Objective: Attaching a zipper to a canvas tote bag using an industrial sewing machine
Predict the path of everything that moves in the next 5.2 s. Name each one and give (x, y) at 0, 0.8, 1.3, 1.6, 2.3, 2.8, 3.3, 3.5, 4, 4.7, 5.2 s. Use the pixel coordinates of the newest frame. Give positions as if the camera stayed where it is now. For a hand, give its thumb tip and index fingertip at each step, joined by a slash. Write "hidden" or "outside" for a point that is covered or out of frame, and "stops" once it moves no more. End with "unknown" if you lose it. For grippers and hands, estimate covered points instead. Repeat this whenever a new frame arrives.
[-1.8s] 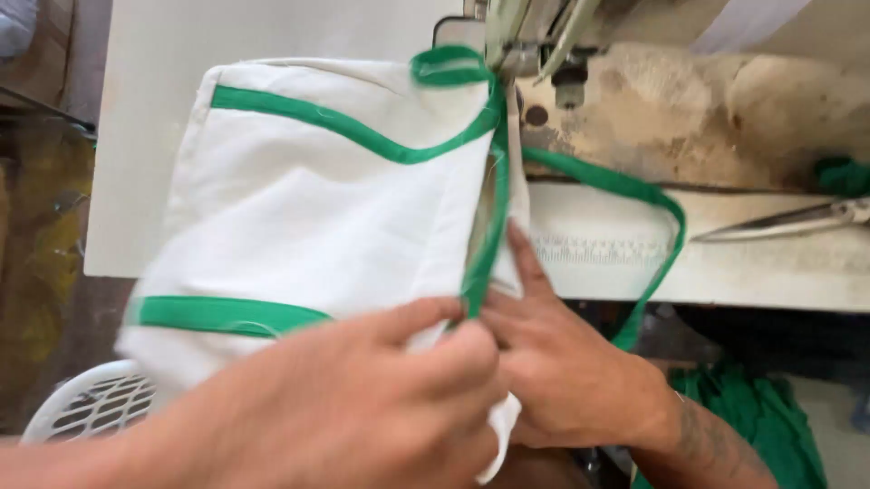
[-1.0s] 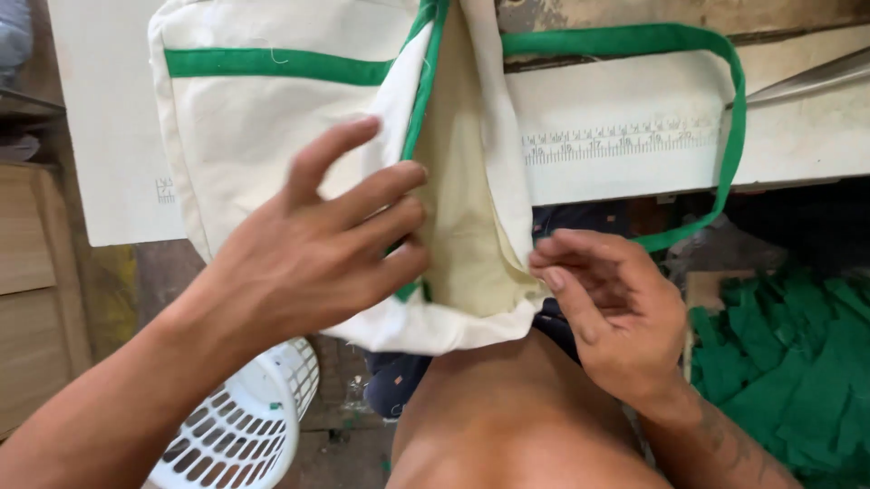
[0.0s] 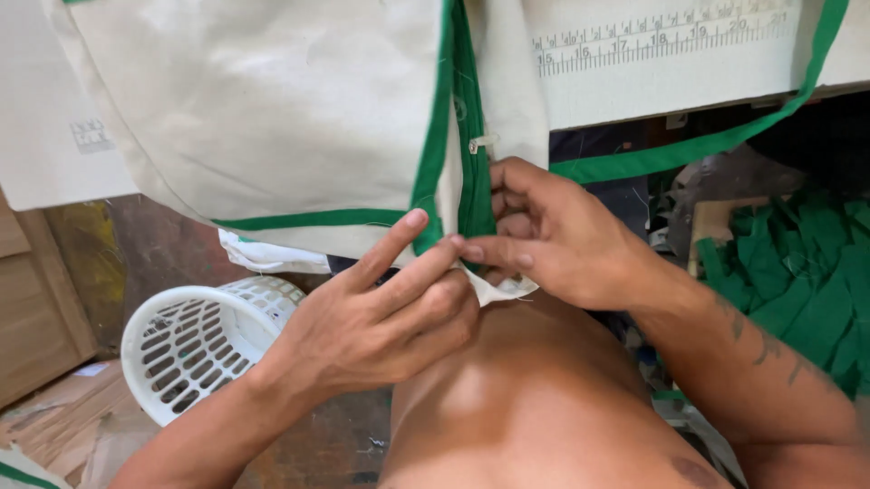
white canvas tote bag with green handles and zipper: (333, 95) (339, 104) (343, 104) (339, 103) (345, 94) (346, 96) (316, 79) (317, 76) (312, 66) (297, 86) (298, 83)
left hand: (459, 295)/(460, 303) (470, 270)/(463, 276) (462, 237)/(454, 259) (447, 251)/(448, 257) (457, 225)/(470, 212) (467, 251)/(485, 201) (475, 134)/outside (458, 42)/outside outside (463, 42)/outside (474, 44)/outside
right hand: (467, 248)/(463, 208) (526, 234)/(530, 247) (517, 252)/(537, 269) (512, 249)/(520, 248) (515, 250)/(497, 224) (495, 229)/(495, 247) (496, 220)/(501, 250) (489, 217)/(496, 250) (485, 216)/(507, 254) (488, 221)/(496, 257) (524, 256)/(556, 266)

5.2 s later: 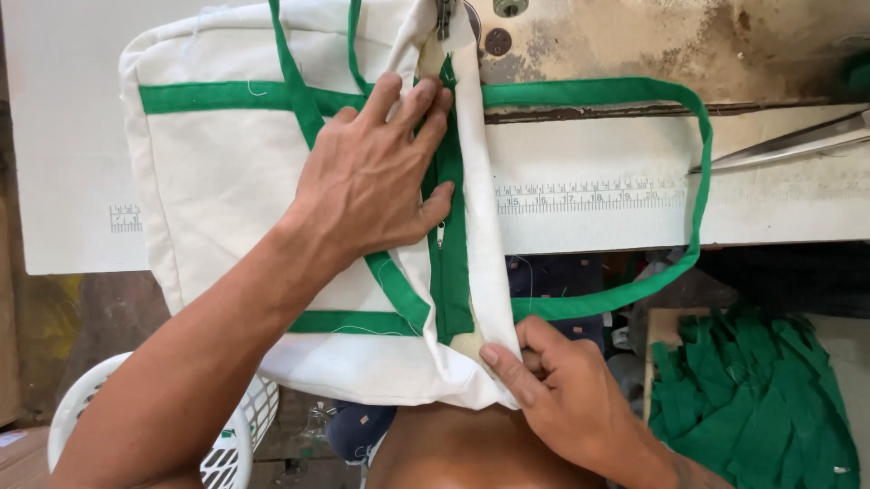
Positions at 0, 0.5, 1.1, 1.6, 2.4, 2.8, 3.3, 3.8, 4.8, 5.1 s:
white canvas tote bag with green handles and zipper: (319, 204) (309, 187) (305, 184) (302, 181) (305, 185) (302, 183) (295, 172) (295, 181) stops
left hand: (459, 189)/(441, 89) (456, 186)/(437, 91) (456, 182)/(440, 80) (459, 179)/(434, 81) (459, 186)/(430, 103) (446, 171)/(429, 105) (433, 181)/(426, 109) (425, 190)/(429, 109) (439, 192)/(428, 105) (451, 193)/(429, 89)
right hand: (491, 357)/(518, 368) (491, 190)/(524, 211) (455, 237)/(476, 225) (459, 153)/(457, 64) (480, 118)/(480, 85) (454, 173)/(446, 84) (489, 123)/(509, 45) (469, 254)/(481, 255) (467, 279)/(481, 259) (466, 280)/(484, 255)

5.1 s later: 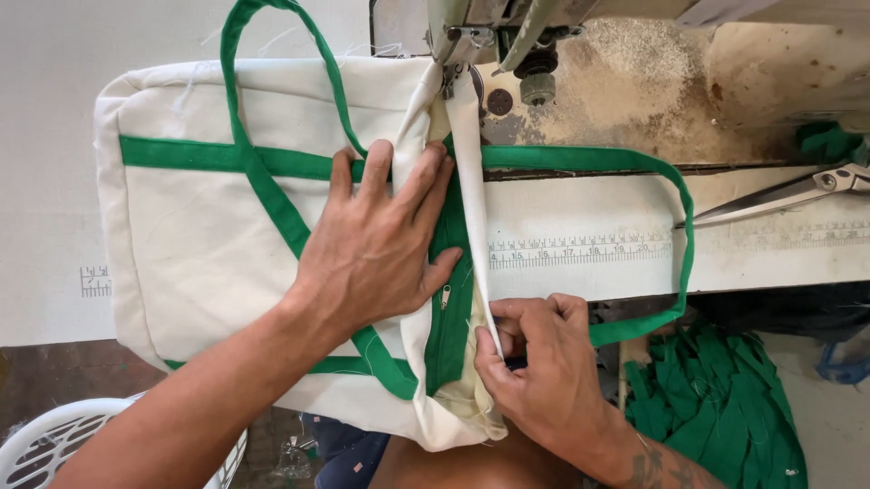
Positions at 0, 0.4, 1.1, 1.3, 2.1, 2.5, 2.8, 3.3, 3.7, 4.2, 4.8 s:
white canvas tote bag with green handles and zipper: (302, 244) (304, 243) (299, 235) (297, 238) (305, 223) stops
left hand: (463, 254)/(443, 156) (465, 250)/(446, 157) (455, 249)/(447, 166) (455, 255)/(449, 164) (452, 231)/(449, 161) (450, 230)/(450, 155) (447, 230)/(448, 156) (450, 230)/(449, 161) (447, 230)/(447, 158) (443, 219)/(448, 151) (427, 187)/(432, 133)
right hand: (477, 337)/(495, 313) (464, 349)/(477, 320) (461, 261)/(459, 157) (456, 263)/(454, 153) (461, 255)/(483, 123) (454, 310)/(497, 287) (460, 304)/(478, 309) (464, 236)/(467, 142) (462, 246)/(451, 150) (463, 247)/(457, 133) (460, 219)/(453, 113)

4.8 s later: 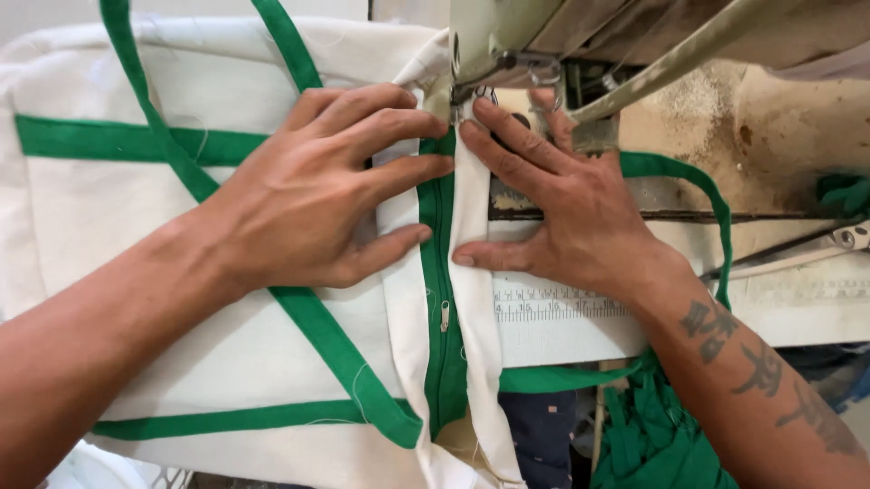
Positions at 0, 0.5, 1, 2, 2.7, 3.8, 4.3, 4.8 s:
white canvas tote bag with green handles and zipper: (272, 258) (277, 257) (268, 255) (266, 260) (263, 259) (261, 248) (250, 236) (256, 254)
left hand: (431, 227)/(441, 162) (426, 214)/(425, 168) (456, 235)/(440, 182) (451, 247)/(439, 191) (450, 239)/(456, 170) (447, 246)/(463, 159) (439, 226)/(457, 146) (433, 236)/(454, 157)
right hand: (460, 256)/(464, 136) (455, 257)/(454, 170) (456, 287)/(497, 264) (458, 292)/(487, 286) (458, 227)/(465, 145) (465, 239)/(465, 153) (568, 221)/(628, 127) unknown

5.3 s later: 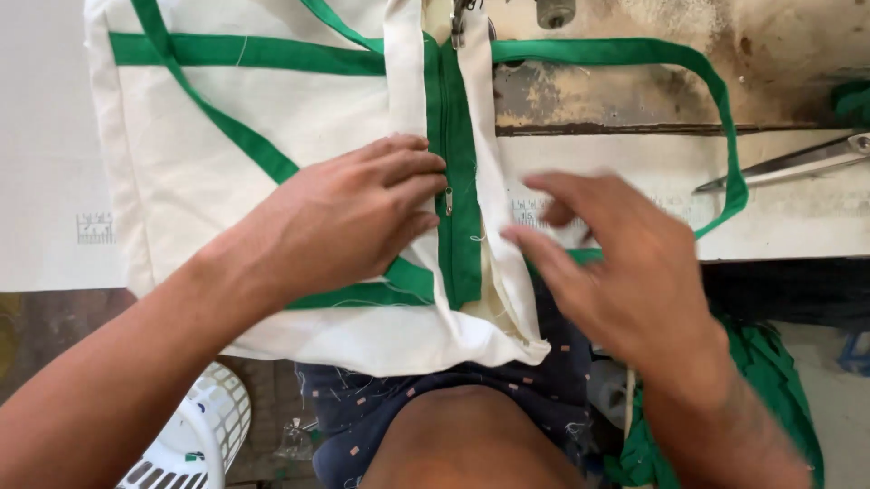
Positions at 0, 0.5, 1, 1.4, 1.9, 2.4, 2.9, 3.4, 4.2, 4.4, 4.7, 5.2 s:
white canvas tote bag with green handles and zipper: (313, 170) (334, 185) (328, 189) (324, 187) (328, 193) (306, 200) (315, 208) (302, 204) (324, 200) (326, 202) (305, 203) (295, 188)
left hand: (438, 225)/(452, 182) (404, 138)/(396, 96) (389, 193)/(447, 155) (404, 177)/(391, 200) (449, 221)/(437, 221) (403, 310)/(447, 248) (449, 260)/(463, 230) (455, 282)/(470, 245) (480, 252)/(483, 173) (481, 250)/(483, 171) (484, 253)/(477, 145) (485, 257)/(481, 154)
right hand: (503, 239)/(525, 181) (440, 150)/(447, 74) (472, 164)/(475, 103) (455, 222)/(467, 235) (607, 297)/(600, 308) (463, 326)/(488, 349) (502, 317)/(520, 339) (480, 331)/(494, 348) (479, 334)/(477, 337) (498, 339)/(509, 326) (486, 328)/(494, 350) (481, 207)/(479, 119)

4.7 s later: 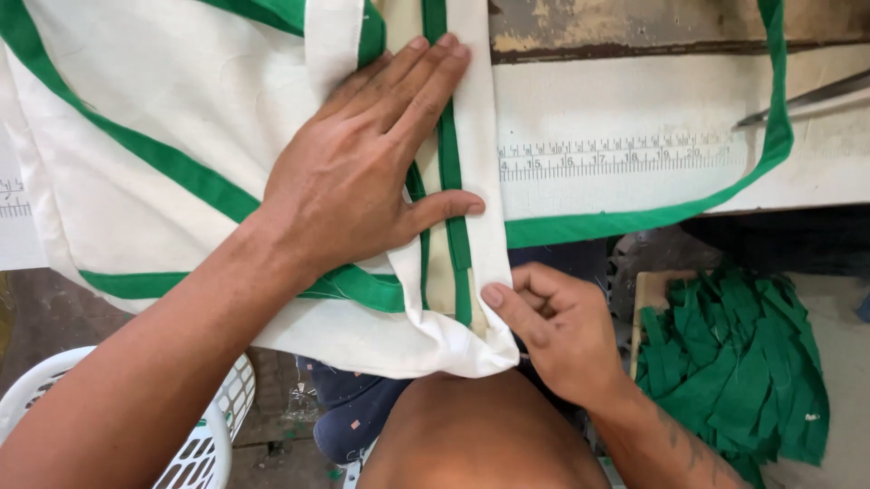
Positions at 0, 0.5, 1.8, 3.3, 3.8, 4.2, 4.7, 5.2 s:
white canvas tote bag with green handles and zipper: (265, 149) (248, 129) (260, 144) (255, 119) (280, 118) (271, 123) (253, 123) (256, 116)
left hand: (485, 205)/(475, 65) (487, 209)/(480, 78) (450, 164)/(444, 96) (425, 333)/(420, 320) (445, 235)/(456, 136) (432, 237)/(459, 133) (413, 153)/(441, 117) (390, 188)/(416, 179)
right hand: (489, 291)/(498, 314) (481, 148)/(477, 29) (472, 186)/(450, 66) (457, 323)/(440, 234) (476, 364)/(504, 287) (484, 221)/(528, 231) (477, 226)/(507, 257) (500, 244)/(527, 261)

